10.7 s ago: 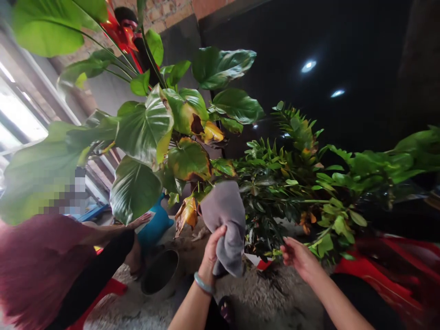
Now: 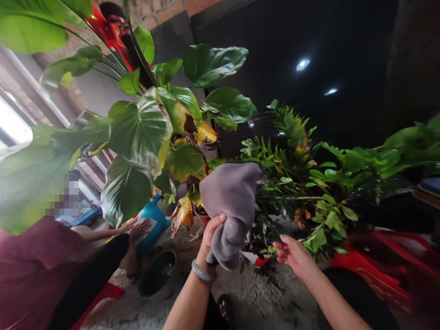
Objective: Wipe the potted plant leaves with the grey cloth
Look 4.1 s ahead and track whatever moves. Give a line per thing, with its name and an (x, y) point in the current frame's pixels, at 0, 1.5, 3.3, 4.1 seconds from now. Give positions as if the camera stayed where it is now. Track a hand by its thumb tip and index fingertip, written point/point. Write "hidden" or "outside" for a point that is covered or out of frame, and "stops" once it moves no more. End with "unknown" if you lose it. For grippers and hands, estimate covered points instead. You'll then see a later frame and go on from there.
grey cloth: (230, 209) (231, 252) (267, 224) (267, 213)
left hand: (228, 211)/(229, 214) (223, 255)/(223, 257) (262, 231)/(262, 223) (270, 218)/(269, 214)

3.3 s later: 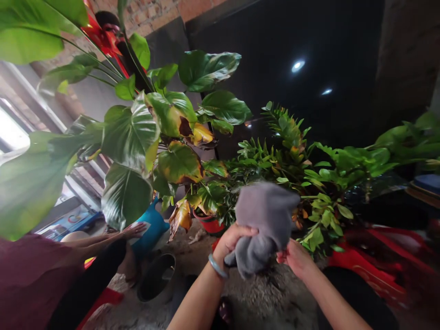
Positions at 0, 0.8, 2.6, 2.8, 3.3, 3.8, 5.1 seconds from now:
grey cloth: (263, 225) (263, 214) (236, 268) (213, 218) (221, 240) hidden (266, 205)
left hand: (258, 232)/(259, 224) (266, 219)/(266, 215) (228, 261)/(228, 264) (213, 227)/(213, 229) (219, 248)/(218, 250) unknown

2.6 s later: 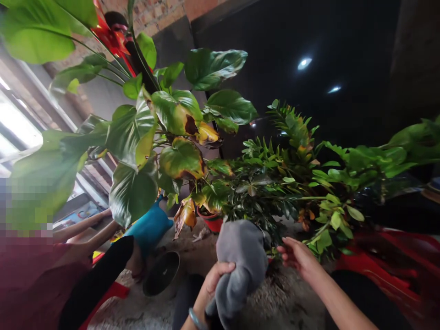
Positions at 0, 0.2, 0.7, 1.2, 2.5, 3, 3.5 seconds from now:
grey cloth: (241, 266) (218, 216) (226, 238) hidden (272, 204) (269, 258) (277, 257)
left hand: (232, 259)/(233, 262) (218, 225)/(217, 227) (224, 246)/(223, 248) unknown
right hand: (277, 238)/(283, 240) (277, 238)/(283, 240) (277, 235)/(283, 237) (280, 237)/(283, 238) (279, 236)/(286, 243) (285, 238)/(278, 246) (270, 270)/(272, 267)

